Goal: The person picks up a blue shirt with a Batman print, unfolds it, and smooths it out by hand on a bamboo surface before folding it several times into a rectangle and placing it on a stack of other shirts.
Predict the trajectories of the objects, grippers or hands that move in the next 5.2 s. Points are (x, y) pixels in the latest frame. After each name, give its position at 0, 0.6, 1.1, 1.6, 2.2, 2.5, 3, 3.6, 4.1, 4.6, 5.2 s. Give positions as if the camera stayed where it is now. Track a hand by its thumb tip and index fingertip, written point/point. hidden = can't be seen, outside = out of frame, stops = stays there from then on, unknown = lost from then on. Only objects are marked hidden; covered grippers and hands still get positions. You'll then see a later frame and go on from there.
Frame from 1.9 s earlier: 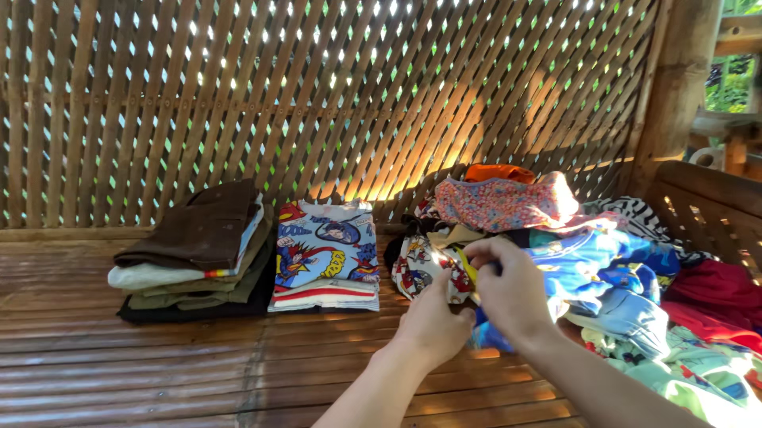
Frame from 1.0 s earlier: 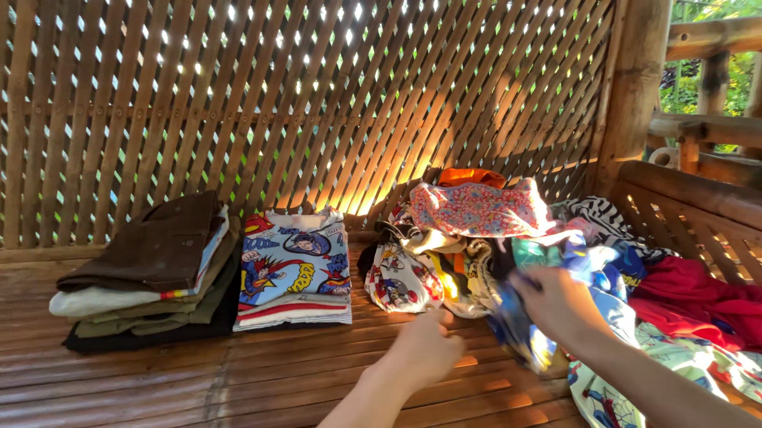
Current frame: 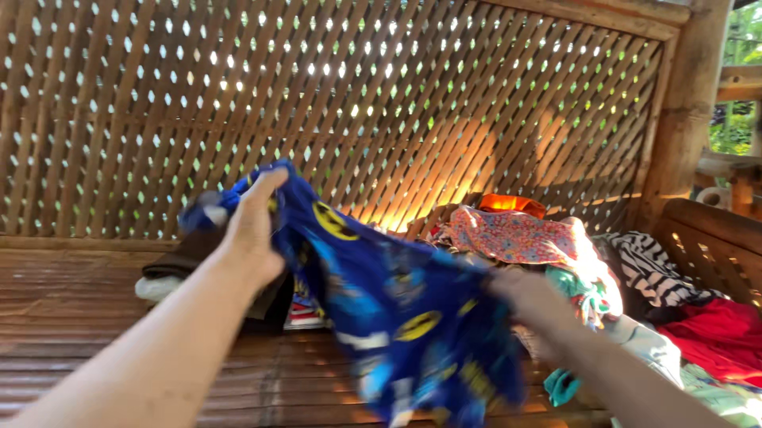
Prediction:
blue Batman-print shirt: (399, 309) (401, 313) (418, 338) (430, 314) (381, 307) (367, 301) (386, 323) (398, 299) (399, 356) (396, 348) (400, 346)
left hand: (277, 171)/(297, 182) (286, 223)/(296, 237) (413, 240)/(418, 240) (384, 231)/(393, 266) (318, 154)/(324, 163) (275, 134)/(272, 126) (233, 181)/(226, 163) (220, 188)/(219, 172) (233, 268)/(239, 260) (218, 272)/(228, 263) (221, 286)/(231, 277)
right hand: (488, 284)/(479, 286) (496, 210)/(493, 206) (391, 282)/(382, 279) (439, 207)/(417, 223) (432, 326)/(421, 324) (471, 324)/(444, 329) (542, 285)/(512, 292) (544, 256)/(526, 238) (528, 294)/(513, 285) (542, 298)/(527, 285) (545, 303)/(526, 287)

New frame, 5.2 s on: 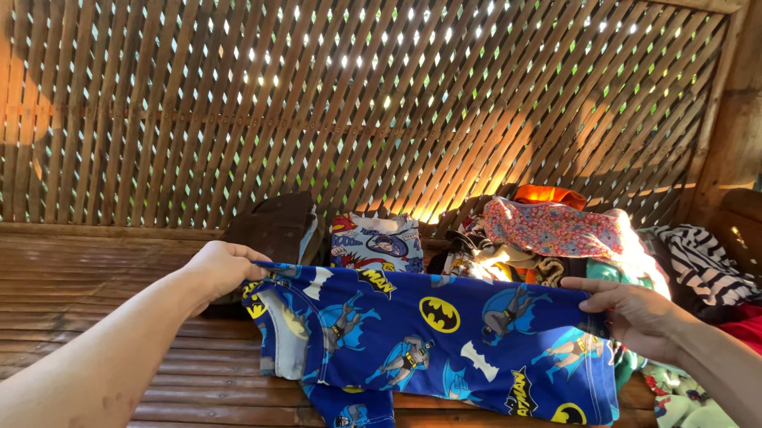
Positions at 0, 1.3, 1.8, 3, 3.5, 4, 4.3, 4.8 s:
blue Batman-print shirt: (431, 340) (417, 288) (421, 354) (419, 368) (418, 366) (426, 361) (419, 359) (440, 306)
left hand: (261, 275)/(269, 267) (262, 288)/(267, 296) (240, 408)/(238, 404) (452, 407)/(446, 364) (449, 407)/(444, 364) (298, 369)/(293, 334) (268, 400)/(243, 397) (293, 246)/(282, 243)
right hand: (584, 303)/(563, 286) (586, 307)/(572, 312) (604, 415)/(588, 420) (607, 312)/(588, 284) (608, 321)/(610, 315) (538, 375)/(537, 358) (543, 318)/(532, 331) (626, 291)/(576, 306)

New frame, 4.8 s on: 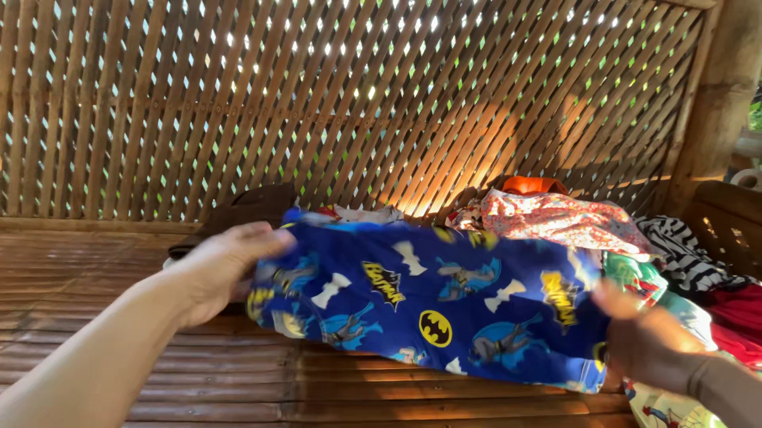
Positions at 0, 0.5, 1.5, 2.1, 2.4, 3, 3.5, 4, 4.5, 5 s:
blue Batman-print shirt: (431, 300) (427, 281) (420, 323) (403, 220) (432, 137) (410, 315) (410, 331) (411, 328) (416, 322) (412, 331)
left hand: (280, 239)/(269, 236) (252, 198)/(255, 210) (269, 242)/(283, 231) (234, 92)/(189, 65) (247, 99)/(250, 102) (234, 363)/(262, 360) (268, 377)/(259, 378) (261, 362)/(253, 363) (257, 332)/(252, 342) (284, 382)/(248, 350)
right hand: (616, 283)/(566, 299) (614, 263)/(590, 268) (580, 288)/(563, 282) (603, 195)/(578, 182) (643, 141)/(634, 134) (580, 384)/(570, 385) (551, 342)/(530, 323) (548, 330)/(537, 328) (573, 352)/(550, 333) (569, 362)/(560, 360)

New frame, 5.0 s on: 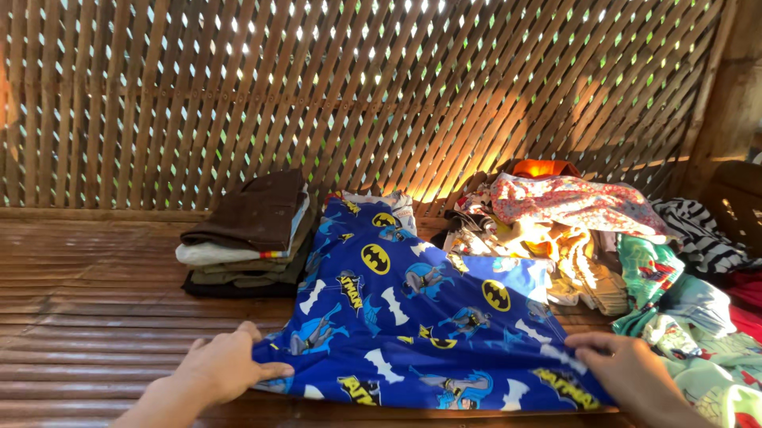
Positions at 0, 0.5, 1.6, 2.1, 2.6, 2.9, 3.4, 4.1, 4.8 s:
left hand: (289, 373)/(253, 343) (311, 367)/(282, 308) (468, 423)/(447, 361) (312, 385)/(305, 336) (379, 371)/(365, 323) (300, 352)/(267, 347) (299, 359)/(273, 350) (313, 354)/(265, 322) (382, 366)/(334, 320)
right hand: (577, 349)/(568, 347) (563, 349)/(556, 327) (465, 382)/(456, 342) (497, 362)/(497, 324) (438, 375)/(437, 337) (466, 368)/(462, 337) (463, 381)/(455, 340) (463, 393)/(461, 347) (506, 374)/(509, 330)

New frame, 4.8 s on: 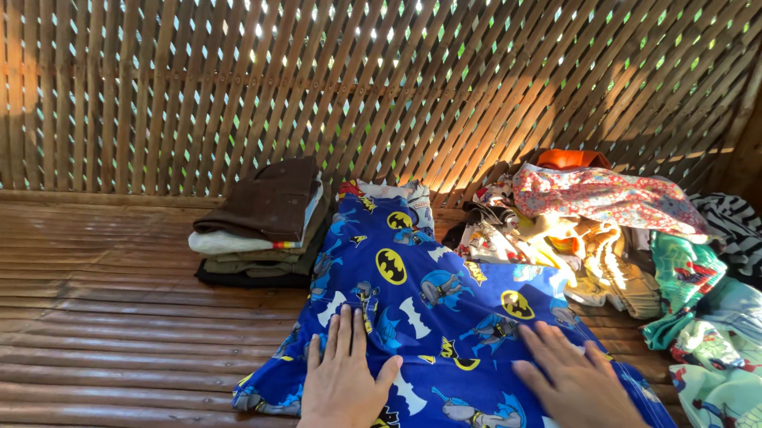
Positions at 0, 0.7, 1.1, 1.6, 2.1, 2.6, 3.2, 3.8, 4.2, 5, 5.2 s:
right hand: (525, 374)/(529, 329) (469, 374)/(475, 328) (526, 360)/(536, 317) (479, 370)/(487, 326) (538, 362)/(547, 323) (472, 366)/(480, 326) (509, 369)/(505, 330) (510, 374)/(504, 331) (491, 365)/(489, 322) (388, 347)/(382, 289) (380, 349)/(375, 288)

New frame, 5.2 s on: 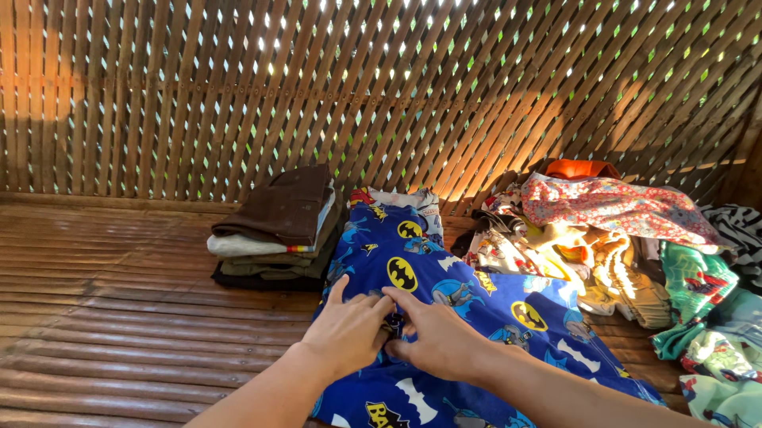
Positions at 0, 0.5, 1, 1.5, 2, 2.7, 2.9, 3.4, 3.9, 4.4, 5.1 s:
left hand: (380, 333)/(386, 311) (318, 314)/(326, 306) (302, 324)/(315, 320) (307, 344)/(324, 320) (327, 354)/(325, 325) (390, 342)/(370, 303) (389, 346)/(368, 305) (358, 331)/(342, 303) (338, 336)/(307, 336) (337, 337)/(307, 338) (331, 350)/(299, 346)
right hand: (390, 352)/(386, 291) (400, 334)/(392, 323) (391, 365)/(366, 352) (386, 397)/(366, 385) (399, 383)/(376, 368) (534, 345)/(541, 311) (545, 352)/(549, 320) (549, 352)/(553, 322) (577, 348)/(584, 329) (577, 348)/(592, 326) (578, 357)/(577, 334)

